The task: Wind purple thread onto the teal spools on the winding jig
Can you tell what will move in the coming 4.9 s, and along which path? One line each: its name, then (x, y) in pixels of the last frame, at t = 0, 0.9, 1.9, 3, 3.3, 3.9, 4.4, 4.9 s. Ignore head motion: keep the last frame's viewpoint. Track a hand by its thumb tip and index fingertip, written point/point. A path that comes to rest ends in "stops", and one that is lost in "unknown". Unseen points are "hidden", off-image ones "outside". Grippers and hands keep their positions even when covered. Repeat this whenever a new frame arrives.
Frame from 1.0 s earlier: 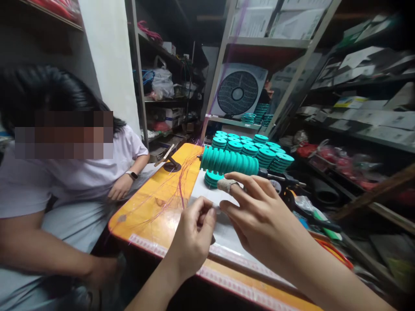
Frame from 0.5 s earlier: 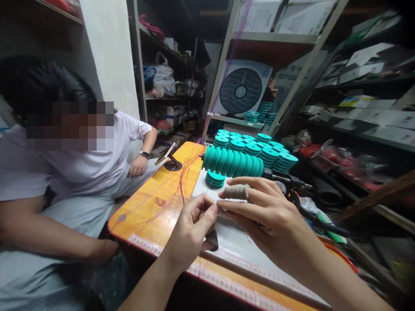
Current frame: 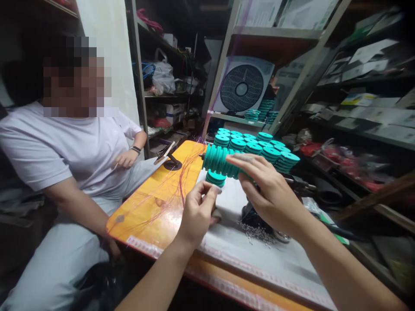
purple thread: (219, 189) (215, 176) (215, 207) (214, 210) (212, 206) (208, 172) (209, 173) (205, 187)
left hand: (218, 186)/(217, 195) (219, 176)/(217, 179) (215, 203)/(221, 227) (217, 212)/(216, 223) (215, 206)/(214, 216) (215, 171)/(214, 179) (215, 174)/(211, 178) (206, 187)/(214, 192)
right hand: (239, 177)/(224, 162) (220, 170)/(221, 144) (224, 212)/(210, 200) (220, 217)/(214, 215) (224, 211)/(213, 208) (225, 166)/(218, 144) (213, 167)/(214, 144) (216, 172)/(211, 157)

